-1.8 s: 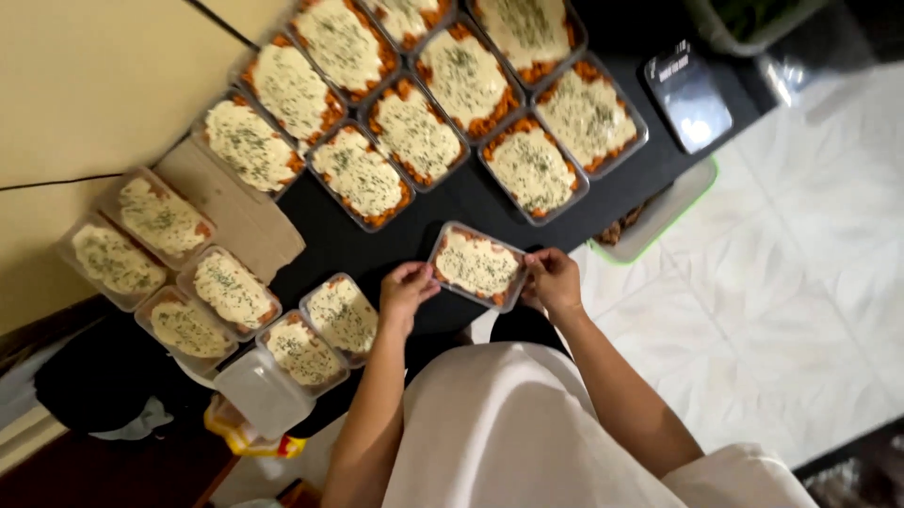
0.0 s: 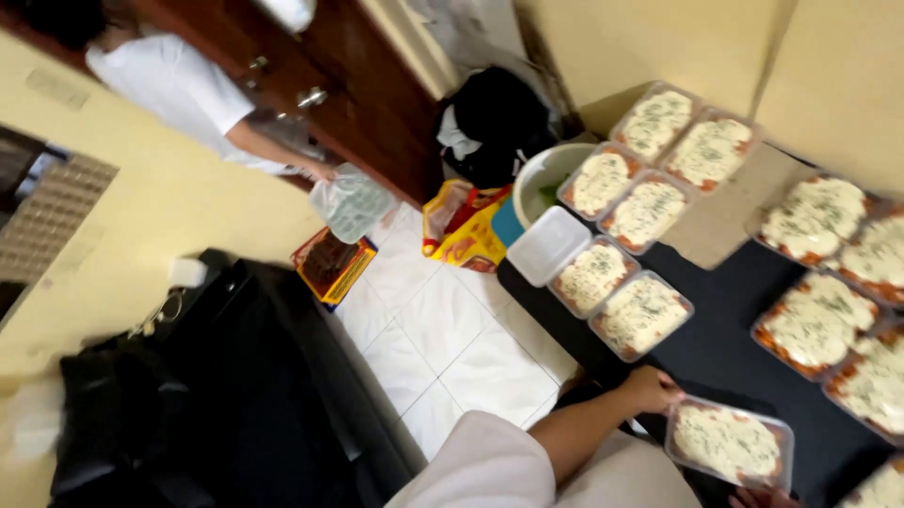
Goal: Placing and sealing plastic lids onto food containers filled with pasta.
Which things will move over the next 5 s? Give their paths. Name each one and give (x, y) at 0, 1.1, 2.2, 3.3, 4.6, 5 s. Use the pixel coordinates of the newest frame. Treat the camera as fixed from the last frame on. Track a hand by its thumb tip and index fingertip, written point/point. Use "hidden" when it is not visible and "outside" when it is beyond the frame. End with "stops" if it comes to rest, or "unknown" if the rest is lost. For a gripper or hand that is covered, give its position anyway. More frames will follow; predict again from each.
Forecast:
lidded plastic container of pasta: (727, 443) (723, 433) (737, 436) (728, 416) (697, 178) (707, 127)
left hand: (686, 397)/(679, 396) (766, 415)/(759, 405) (686, 452)/(700, 386) (672, 391)/(673, 381) (606, 197)/(608, 182) (549, 262)/(536, 209)
right hand: (778, 485)/(761, 469) (768, 483)/(756, 479) outside (740, 462)/(792, 459) (709, 214)/(710, 215) (699, 170)/(715, 169)

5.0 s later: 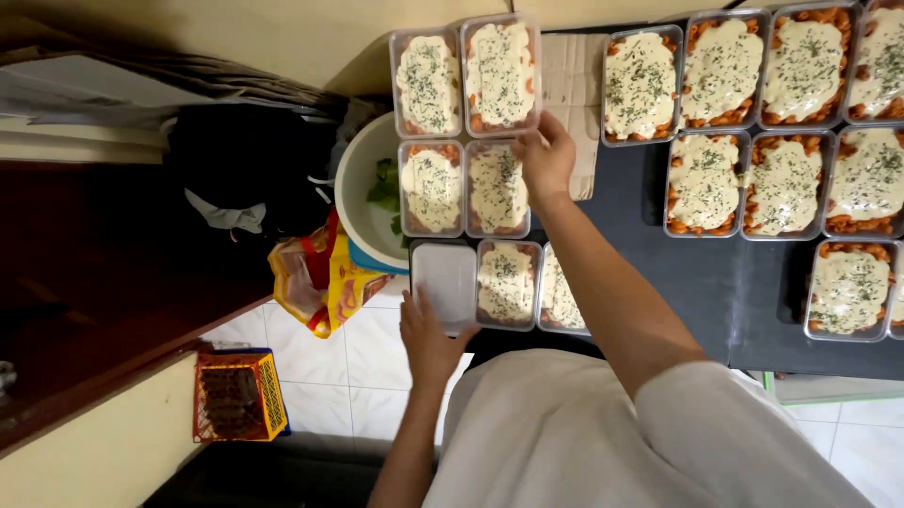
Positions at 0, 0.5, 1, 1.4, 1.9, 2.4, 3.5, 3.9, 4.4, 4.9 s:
clear plastic lid: (444, 285) (444, 285) (444, 285) (447, 289) (479, 288) (527, 282) (482, 296) (514, 297) (648, 335) (697, 307)
open plastic container of pasta: (640, 85) (640, 85) (640, 85) (640, 85) (640, 85) (640, 85) (644, 93) (656, 209) (722, 336) (734, 337)
left hand: (477, 325)/(417, 284) (473, 335)/(422, 288) (476, 330)/(432, 285) (475, 342)/(426, 291) (484, 331)/(436, 287) (507, 307)/(496, 305) (452, 312)/(446, 295) (492, 297)/(486, 276) (659, 315)/(664, 295) (719, 292)/(730, 272)
right hand: (531, 130)/(541, 115) (582, 312)/(574, 298) (576, 306)/(569, 294) (534, 308)/(529, 287) (534, 272)/(543, 266) (593, 286)/(604, 287) (641, 148)/(637, 157) (666, 257)/(663, 270) (717, 375)/(716, 375) (755, 388)/(770, 359)

